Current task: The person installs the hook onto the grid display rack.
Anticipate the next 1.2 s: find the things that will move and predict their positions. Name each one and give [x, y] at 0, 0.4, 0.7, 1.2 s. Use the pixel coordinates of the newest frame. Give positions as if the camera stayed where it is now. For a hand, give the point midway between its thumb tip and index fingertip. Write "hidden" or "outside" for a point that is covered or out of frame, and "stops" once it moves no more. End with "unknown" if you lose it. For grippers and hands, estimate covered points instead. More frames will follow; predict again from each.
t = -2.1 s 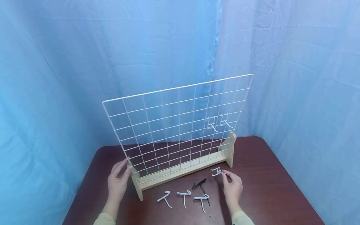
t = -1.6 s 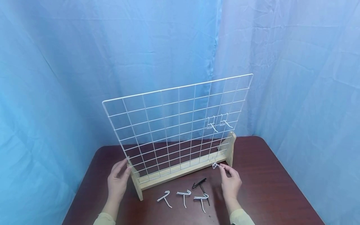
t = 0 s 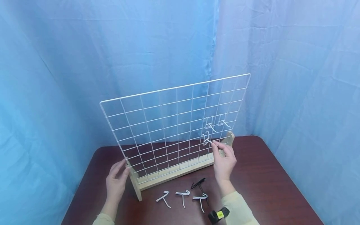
white wire hook: [206, 139] [203, 134] [202, 131] hidden
right hand: [216, 142] [213, 138] [211, 135] unknown

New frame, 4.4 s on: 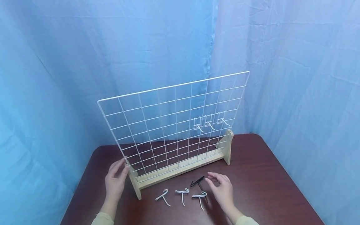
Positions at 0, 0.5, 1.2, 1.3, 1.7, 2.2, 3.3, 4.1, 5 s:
right hand: [210, 175] [209, 188] [207, 199] [206, 200] [203, 200] [204, 197] [207, 198] [206, 193] [206, 187]

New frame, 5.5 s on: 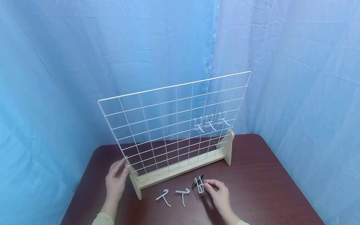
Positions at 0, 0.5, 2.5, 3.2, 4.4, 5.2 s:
white wire hook: [200, 185] [199, 175] [190, 136] [188, 129] stops
right hand: [207, 181] [207, 171] [200, 136] [197, 129] [193, 131] [193, 137]

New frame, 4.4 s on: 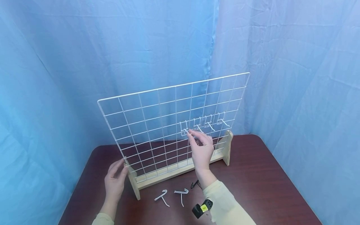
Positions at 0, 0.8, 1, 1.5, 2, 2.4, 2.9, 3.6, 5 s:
right hand: [192, 132] [192, 138] [192, 140] [190, 151] [190, 165] [190, 174] [191, 184] [189, 194] [185, 199]

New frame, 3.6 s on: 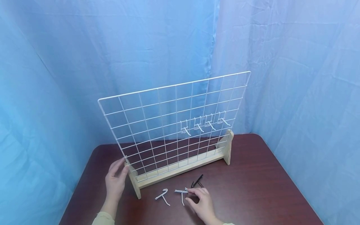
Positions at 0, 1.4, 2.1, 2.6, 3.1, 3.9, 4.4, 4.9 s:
white wire hook: [182, 194] [182, 193] [182, 193] [183, 192] [181, 193] [181, 191] [185, 191] [186, 187]
right hand: [190, 193] [185, 198] [186, 197] [188, 197] [190, 195] [191, 189] [192, 184] [193, 180]

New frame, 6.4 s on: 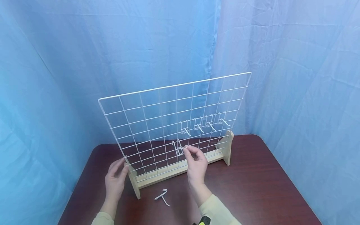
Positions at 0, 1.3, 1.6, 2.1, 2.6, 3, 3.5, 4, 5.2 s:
white wire hook: [178, 148] [174, 130] [173, 132] stops
right hand: [188, 147] [182, 132] [181, 132] [179, 132] [178, 137] [178, 140] [179, 148] [178, 165] [176, 188]

